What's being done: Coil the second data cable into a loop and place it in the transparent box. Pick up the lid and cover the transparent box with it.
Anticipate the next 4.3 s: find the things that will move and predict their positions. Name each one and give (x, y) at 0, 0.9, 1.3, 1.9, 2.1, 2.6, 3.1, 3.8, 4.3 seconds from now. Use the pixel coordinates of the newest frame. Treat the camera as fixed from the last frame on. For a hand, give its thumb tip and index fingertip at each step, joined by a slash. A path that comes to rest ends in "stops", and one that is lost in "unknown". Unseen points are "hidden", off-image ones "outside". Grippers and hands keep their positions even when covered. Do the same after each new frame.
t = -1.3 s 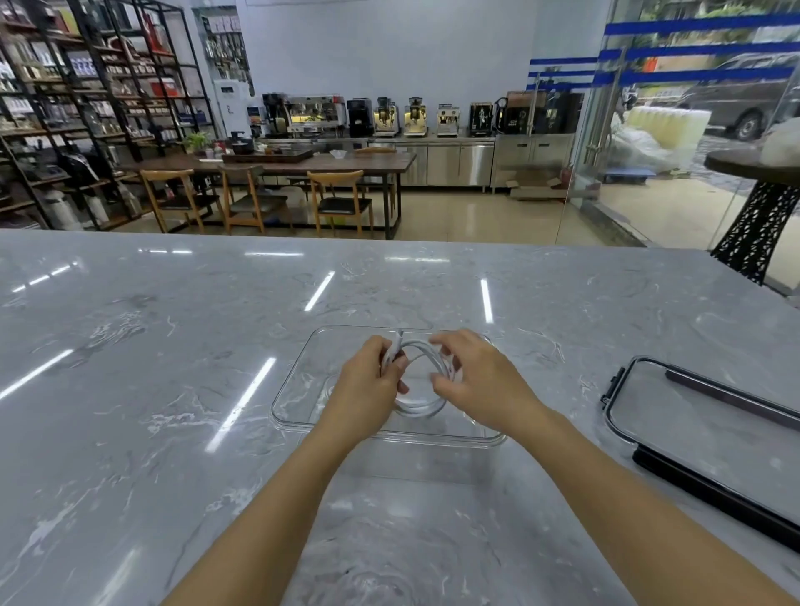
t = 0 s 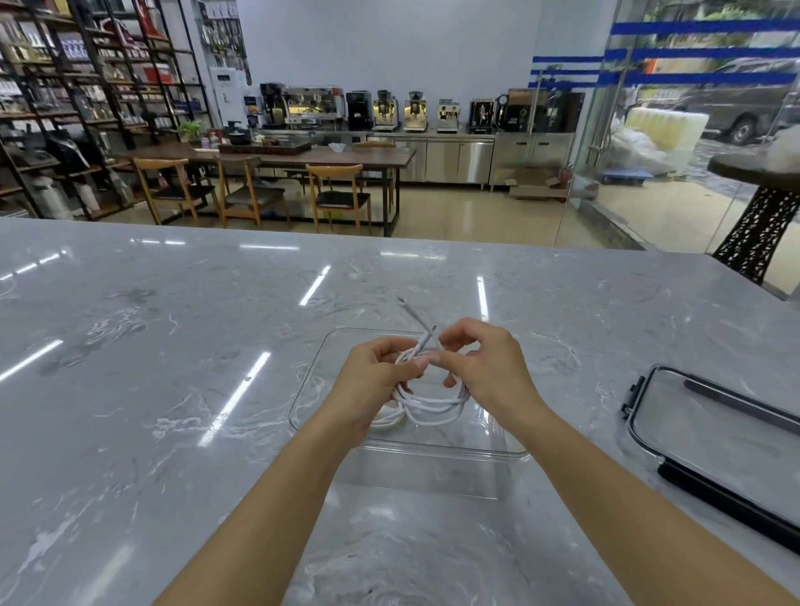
white coiled data cable: (431, 390) (441, 408) (447, 415) (446, 410) stops
clear lid with black latches: (731, 447) (731, 447) (731, 447) (731, 447) (731, 447) (731, 447) (769, 474) (748, 386) (574, 336)
left hand: (426, 363)/(426, 349) (429, 379)/(425, 361) (416, 389)/(422, 374) (433, 370)/(420, 351) (468, 331)/(449, 308) (711, 388)/(655, 361) (681, 401)/(654, 411) (622, 357)/(633, 332) (463, 297)/(457, 297)
right hand: (425, 352)/(437, 341) (461, 385)/(463, 377) (472, 387)/(466, 378) (465, 373)/(465, 360) (497, 334)/(507, 303) outside outside outside (708, 356)/(703, 354)

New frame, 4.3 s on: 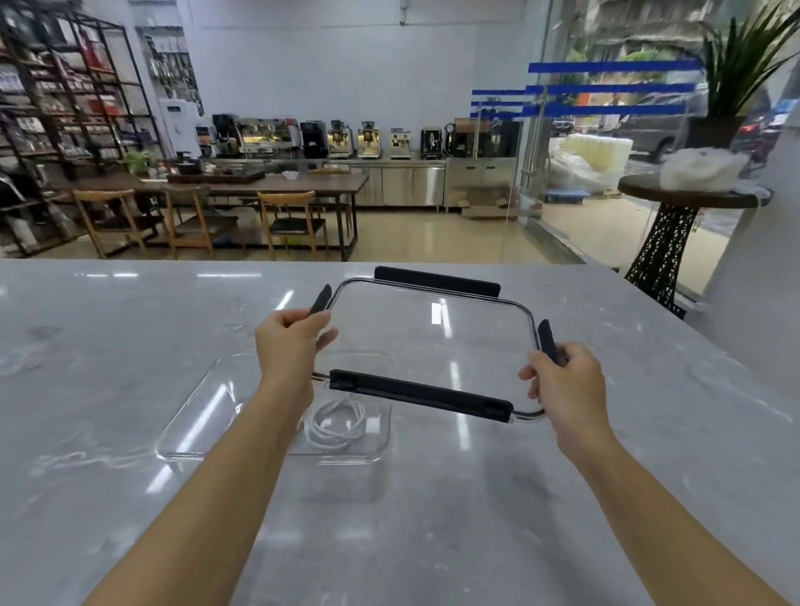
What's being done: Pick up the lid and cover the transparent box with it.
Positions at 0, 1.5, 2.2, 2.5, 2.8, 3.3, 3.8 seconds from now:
clear lid with black latches: (428, 344) (291, 399) (295, 397) (297, 398) (295, 398) (301, 402) (295, 399)
left hand: (326, 315)/(318, 315) (185, 385)/(176, 392) (208, 382)/(190, 378) (229, 376)/(226, 349) (259, 460)/(288, 386) (261, 473)/(296, 405) (260, 472)/(291, 400)
right hand: (533, 353)/(531, 353) (385, 384)/(394, 411) (366, 389)/(398, 414) (353, 370)/(371, 345) (302, 371)/(317, 334) (291, 365)/(324, 350) (294, 343)/(323, 325)

